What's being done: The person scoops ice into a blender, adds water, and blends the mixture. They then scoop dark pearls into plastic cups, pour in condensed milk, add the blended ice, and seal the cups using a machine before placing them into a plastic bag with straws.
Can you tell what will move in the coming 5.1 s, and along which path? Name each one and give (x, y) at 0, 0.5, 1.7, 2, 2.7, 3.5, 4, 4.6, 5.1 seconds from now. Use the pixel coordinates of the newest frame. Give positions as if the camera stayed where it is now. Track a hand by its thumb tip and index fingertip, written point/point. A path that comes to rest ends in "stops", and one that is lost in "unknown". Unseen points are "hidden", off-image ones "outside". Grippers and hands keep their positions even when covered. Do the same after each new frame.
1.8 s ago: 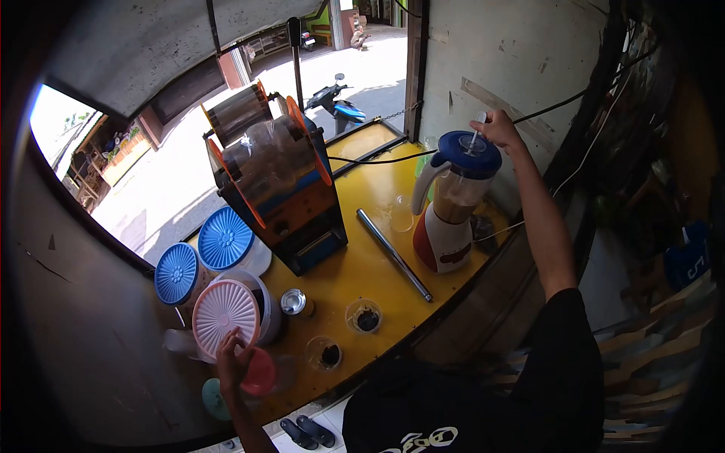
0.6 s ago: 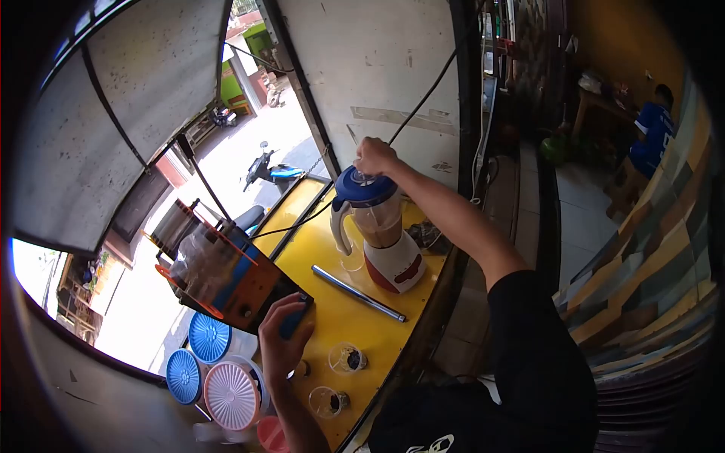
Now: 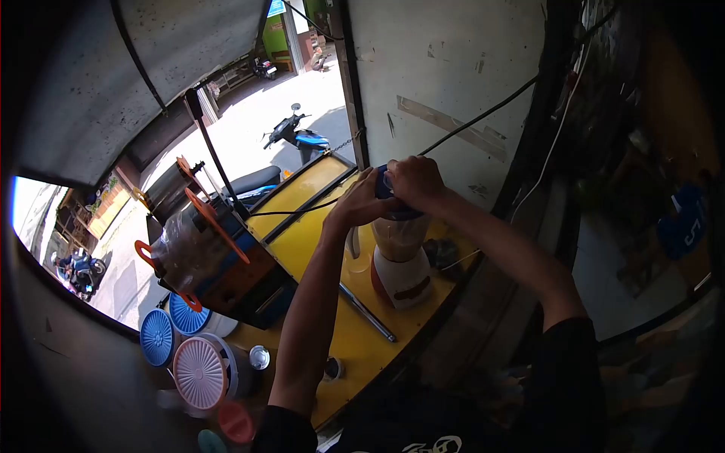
left hand: (398, 204)/(381, 170) (409, 204)/(370, 169) (405, 206)/(374, 179) (402, 205)/(370, 181) (401, 213)/(366, 174) (402, 212)/(370, 175) stops

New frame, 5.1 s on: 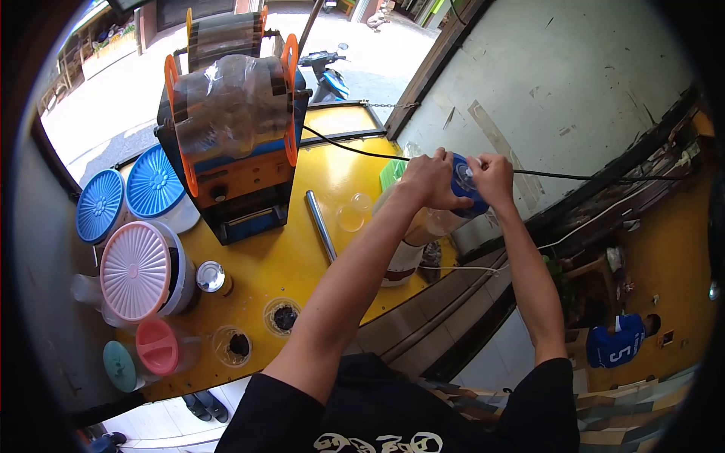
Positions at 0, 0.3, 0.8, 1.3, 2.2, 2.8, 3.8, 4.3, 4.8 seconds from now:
blender jar with blue lid: (447, 207) (446, 208) (449, 207) (450, 207) (452, 209) (450, 210) (463, 205) stops
white stirring stick: (470, 171) (466, 168) (474, 173) (474, 171) (477, 173) (495, 174) stops
left hand: (467, 206)/(443, 158) (467, 205)/(446, 158) (465, 207)/(448, 154) (464, 205)/(447, 154) (466, 205)/(451, 155) (467, 197)/(452, 152) (467, 198)/(457, 154) (466, 196)/(456, 154) (466, 195)/(455, 147)
right hand: (470, 156)/(479, 171) (466, 158)/(475, 169) (465, 158)/(467, 168) (466, 161)/(468, 169) (469, 163)/(470, 168) (461, 244)/(474, 232) (404, 275)/(419, 260) (388, 272)/(422, 258) (388, 269)/(416, 258)

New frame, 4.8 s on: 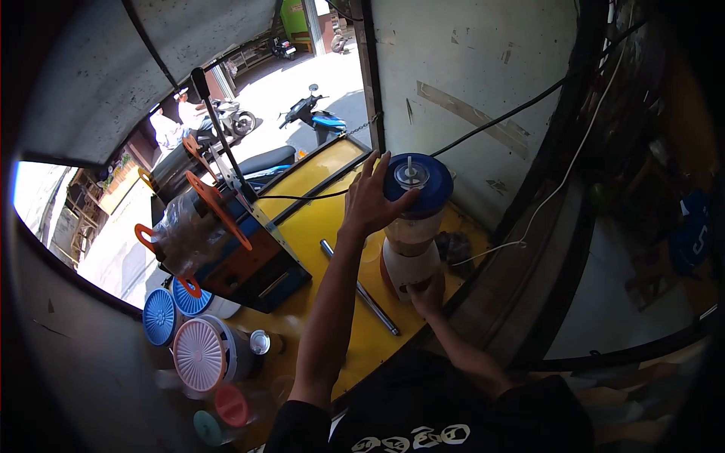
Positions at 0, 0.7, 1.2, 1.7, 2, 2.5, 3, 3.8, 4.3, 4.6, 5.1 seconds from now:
blender jar with blue lid: (416, 206) (408, 210) (408, 199) (352, 337) (339, 357) (331, 361) (330, 361) (323, 358) (356, 348) (299, 380) (273, 401)
white stirring stick: (409, 166) (409, 166) (409, 166) (409, 166) (323, 323) (301, 328) (295, 328) (290, 329) (349, 315) (278, 329) (232, 412)
left hand: (416, 195)/(385, 153) (401, 276)/(377, 263) (409, 281)/(379, 262) (316, 358)/(300, 335) (298, 364)/(293, 349) (262, 369)/(264, 361) (254, 369)/(258, 360) (250, 368)/(255, 361) (287, 371)/(289, 359) (213, 416)/(211, 399) (214, 428)/(215, 416)
right hand: (408, 284)/(433, 263) (367, 207)/(365, 208) (456, 216)/(434, 232) (376, 314)/(406, 320) (345, 335)/(378, 341) (325, 344)/(356, 346) (319, 344)/(352, 343) (309, 341)/(343, 339) (376, 335)/(397, 342) (298, 364)/(334, 364) (251, 394)/(277, 378)

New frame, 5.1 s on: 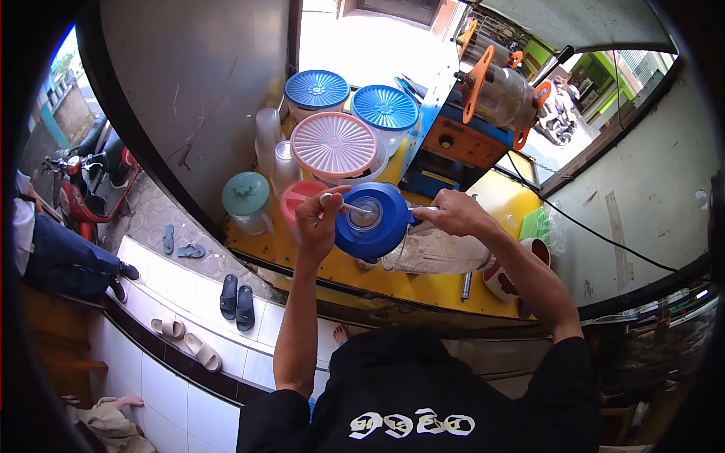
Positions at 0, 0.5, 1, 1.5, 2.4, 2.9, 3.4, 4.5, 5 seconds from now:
blender jar with blue lid: (413, 238) (409, 235) (395, 234) (395, 234) (458, 240) (450, 244) (448, 241) (406, 231) (381, 235)
white stirring stick: (349, 206) (339, 209) (332, 207) (332, 204) (416, 207) (394, 217) (392, 210) (324, 209) (304, 228)
left hand: (340, 195)/(348, 189) (325, 195)/(335, 192) (308, 194)/(322, 192) (308, 187)/(320, 187) (414, 186)/(422, 187) (384, 195)/(393, 198) (382, 186)/(392, 190) (302, 194)/(313, 187) (270, 219)/(284, 212)
right hand: (413, 214)/(440, 227) (402, 210)/(430, 220) (388, 208)/(419, 213) (389, 205)/(420, 215) (472, 220)/(491, 232) (449, 221)/(473, 228) (450, 216)/(476, 224) (397, 203)/(428, 211) (361, 208)/(397, 212)

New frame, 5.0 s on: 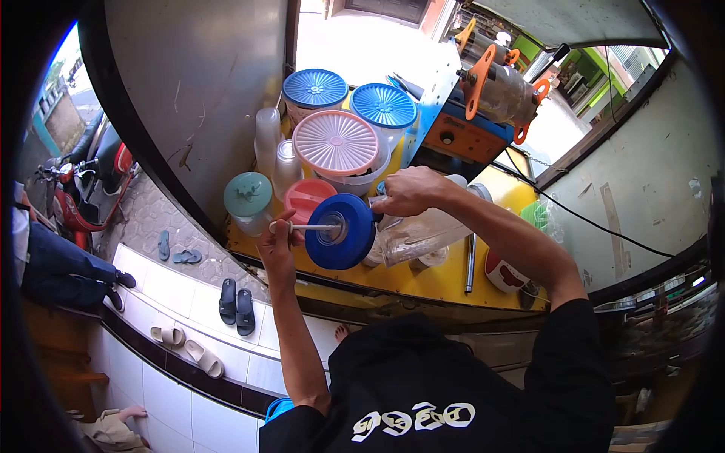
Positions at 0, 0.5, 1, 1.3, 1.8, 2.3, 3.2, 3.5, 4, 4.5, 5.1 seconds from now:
blender jar with blue lid: (394, 230) (399, 219) (454, 232) (542, 237) (562, 238) (557, 232) (564, 238) stops
white stirring stick: (309, 228) (300, 222) (598, 214) stops
clear plastic cup with dark pearls: (431, 256) (431, 256) (431, 256) (431, 256) (431, 256) (431, 256) (431, 256) (436, 253) (470, 262) (501, 250) (469, 164)
metal sliding cup tray of the sealer: (434, 179) (434, 179) (434, 179) (434, 179) (434, 179) (434, 179) (434, 179) (434, 179) (436, 181) (428, 182) (431, 207)
left hand: (280, 218)/(292, 210) (261, 210)/(281, 197) (415, 189)/(416, 169) (515, 182)/(522, 187) (568, 209)/(564, 207) (558, 220)/(554, 210) (437, 235)/(440, 235) (443, 193)/(443, 194) (449, 194)/(441, 165) (438, 184)/(433, 174) (435, 246)/(429, 229)
right hand: (372, 204)/(406, 207) (388, 185)/(431, 191) (496, 199)/(501, 225) (603, 252)/(584, 254) (602, 258)/(591, 256) (601, 224)/(592, 222) (431, 268)/(432, 227) (440, 263)/(445, 226) (469, 270)/(478, 239) (495, 262)/(509, 232) (463, 176)/(478, 147)

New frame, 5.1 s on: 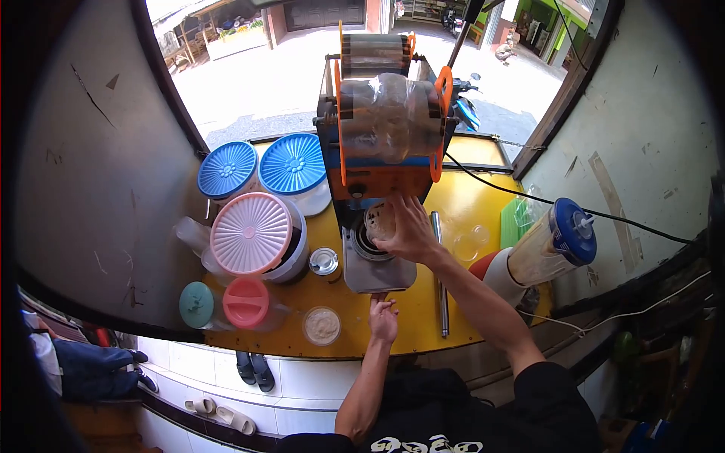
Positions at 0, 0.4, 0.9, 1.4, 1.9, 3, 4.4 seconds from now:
metal sliding cup tray of the sealer: (378, 258) (379, 260) (380, 257) (381, 242) (382, 223) stops
left hand: (388, 305)/(380, 286) (376, 297)/(379, 294) (379, 293)/(383, 290) unknown
right hand: (379, 239)/(388, 197) (368, 254)/(376, 217) (470, 119)/(484, 81) unknown

